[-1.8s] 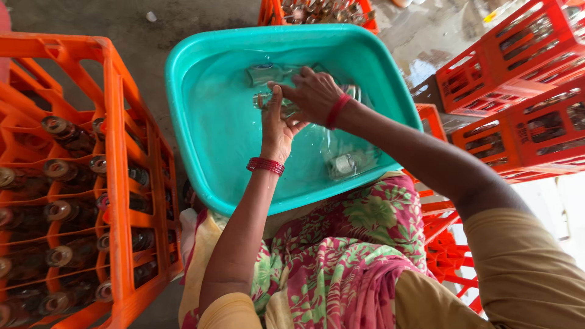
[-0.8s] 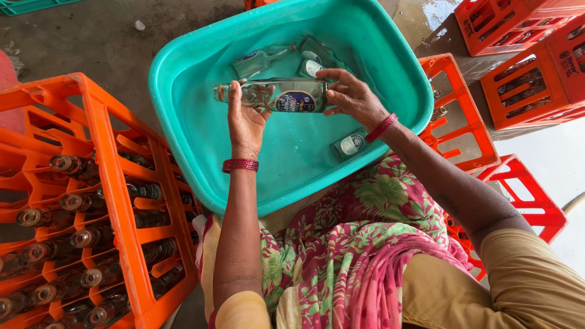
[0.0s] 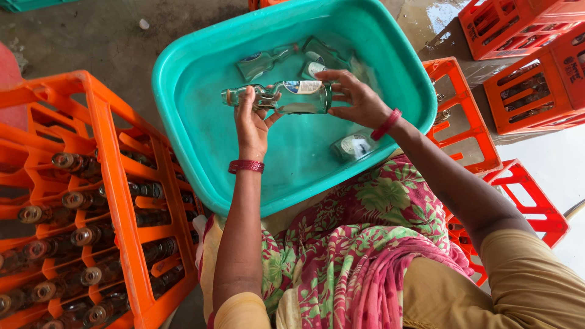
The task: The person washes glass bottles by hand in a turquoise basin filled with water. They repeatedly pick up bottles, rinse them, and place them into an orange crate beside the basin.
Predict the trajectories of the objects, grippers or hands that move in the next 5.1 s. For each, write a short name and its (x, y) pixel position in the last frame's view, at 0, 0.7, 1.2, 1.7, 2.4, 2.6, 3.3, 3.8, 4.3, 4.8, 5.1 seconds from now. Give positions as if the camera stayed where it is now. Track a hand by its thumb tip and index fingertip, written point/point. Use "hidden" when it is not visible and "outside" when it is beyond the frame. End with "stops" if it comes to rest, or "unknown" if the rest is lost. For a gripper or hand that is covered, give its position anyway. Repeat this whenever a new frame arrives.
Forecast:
clear glass soda bottle with blue label: (279, 97) (293, 115) (297, 118) (301, 120) (304, 119) (303, 116) (305, 119) (266, 60) (282, 78) (312, 90) (317, 91)
left hand: (249, 90)/(258, 90) (236, 107)/(219, 93) (210, 101)/(194, 89) (210, 100)/(196, 88) (212, 98)/(199, 86) (211, 98)/(200, 86) (209, 97)/(198, 85) (203, 97)/(191, 85) stops
right hand: (328, 115)/(318, 75) (296, 130)/(293, 104) (298, 130)/(292, 106) (300, 131)/(296, 112) (299, 131)/(293, 114) (299, 133)/(295, 110) (298, 130)/(294, 110) (263, 63)/(266, 30) (274, 74)/(271, 41) (305, 104)/(275, 79) (313, 105)/(281, 84)

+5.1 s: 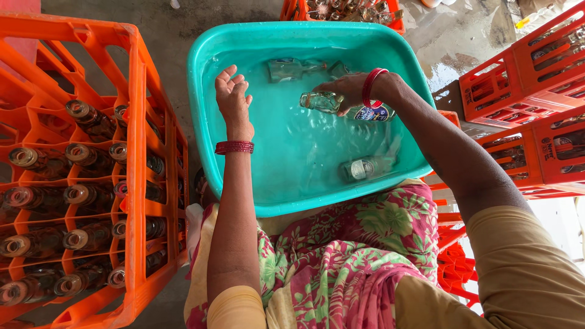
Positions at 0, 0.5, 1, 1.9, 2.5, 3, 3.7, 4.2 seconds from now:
clear glass soda bottle with blue label: (347, 105) (352, 104) (333, 75) (348, 93) (364, 89) (369, 86) (374, 83) (373, 80)
left hand: (244, 82)/(234, 68) (245, 83)/(235, 68) (325, 124)/(334, 88) (288, 99)/(281, 80) (292, 100)/(285, 83) (293, 101)/(286, 82) (295, 101)/(288, 82) (305, 103)/(299, 86)
right hand: (341, 117)/(314, 91) (345, 116)/(318, 89) (341, 82)/(315, 28) (329, 86)/(320, 65) (343, 84)/(333, 61) (344, 81)/(332, 62) (348, 84)/(336, 65) (345, 91)/(332, 72)

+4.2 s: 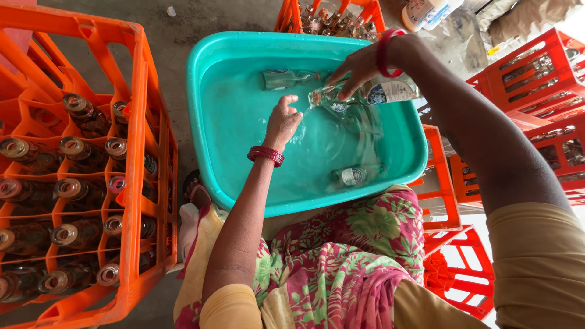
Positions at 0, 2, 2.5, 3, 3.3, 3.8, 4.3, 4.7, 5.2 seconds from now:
clear glass soda bottle with blue label: (367, 92) hidden (31, 124) stops
clear glass soda bottle with blue and white label: (342, 111) (329, 121) (311, 124) (272, 125) (268, 125) (279, 134) (282, 139) (283, 143) (269, 143)
right hand: (341, 102)/(328, 84) (348, 140)/(350, 135) (298, 148)/(300, 149) (268, 137)/(268, 117) (266, 133)/(269, 119) (262, 135)/(264, 117) (270, 146)/(274, 128) (279, 146)/(273, 135) (268, 154)/(273, 131)

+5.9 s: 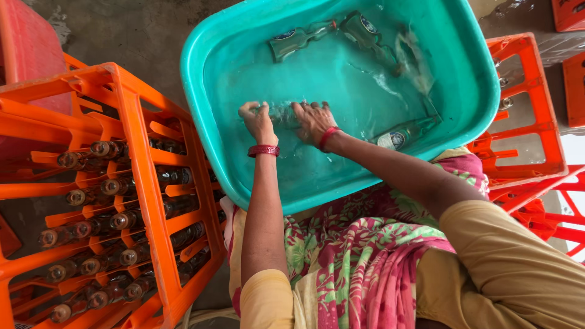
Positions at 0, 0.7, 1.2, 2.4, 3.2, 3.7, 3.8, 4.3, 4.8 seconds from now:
clear glass soda bottle with blue and white label: (288, 115) (291, 113) (303, 107) (359, 62) (304, 75) (345, 74) (357, 78) (372, 83) (376, 78)
left hand: (264, 102)/(253, 102) (267, 98)/(260, 90) (278, 83)/(273, 84) (243, 87)/(244, 79) (315, 119)/(318, 80) (284, 88)/(274, 71) (260, 81)/(253, 68) (257, 82)/(253, 70) (264, 83)/(260, 71)
right hand: (297, 132)/(294, 103) (295, 120)/(292, 97) (289, 109)/(293, 84) (346, 84)/(320, 51) (295, 65)/(277, 34) (319, 76)/(311, 50) (331, 83)/(322, 58) (347, 91)/(336, 64) (348, 89)/(336, 59)

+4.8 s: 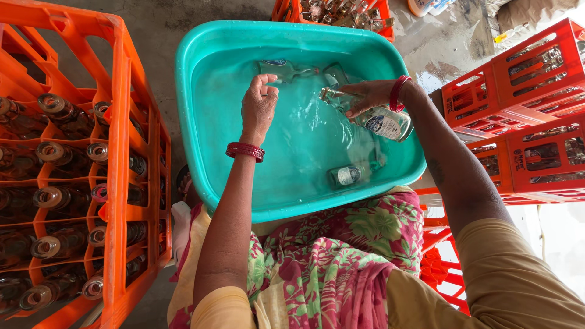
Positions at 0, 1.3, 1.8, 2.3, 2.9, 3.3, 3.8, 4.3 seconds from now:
clear glass soda bottle with blue and white label: (368, 114) (311, 130) (299, 132) (306, 136) (311, 140) (310, 137) (306, 141) (302, 142)
left hand: (276, 90)/(275, 79) (242, 132)/(240, 127) (242, 111)/(237, 99) (248, 115)/(241, 103) stops
right hand: (347, 116)/(336, 92) (300, 138)/(291, 116) (292, 143)/(280, 126) (298, 147)/(293, 127) (303, 147)/(305, 127) (303, 147)/(304, 129) (297, 146)/(295, 132) (296, 151)/(293, 137)

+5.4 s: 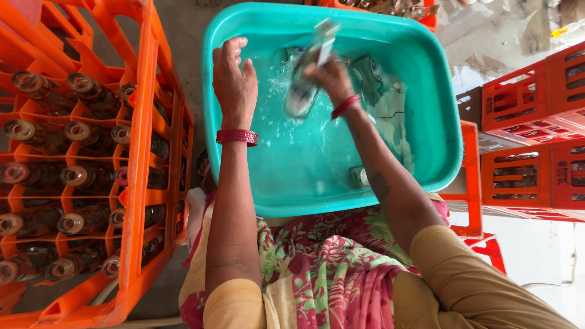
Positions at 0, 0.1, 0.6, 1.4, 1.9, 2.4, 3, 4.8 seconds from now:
clear glass soda bottle with blue and white label: (311, 70) (334, 49) (337, 85) (369, 114) (377, 115) (387, 110) (394, 106) hidden
left hand: (248, 61)/(243, 43) (248, 62)/(244, 44) (255, 69)/(253, 52) (257, 71)/(254, 55) (257, 72)/(255, 57) stops
right hand: (307, 71)/(309, 56) (333, 49)/(334, 40) (340, 78)/(335, 65) (352, 120)/(343, 94) (359, 119)/(349, 93) (365, 114)/(355, 89) (370, 111)/(362, 83) (357, 109)/(339, 65)

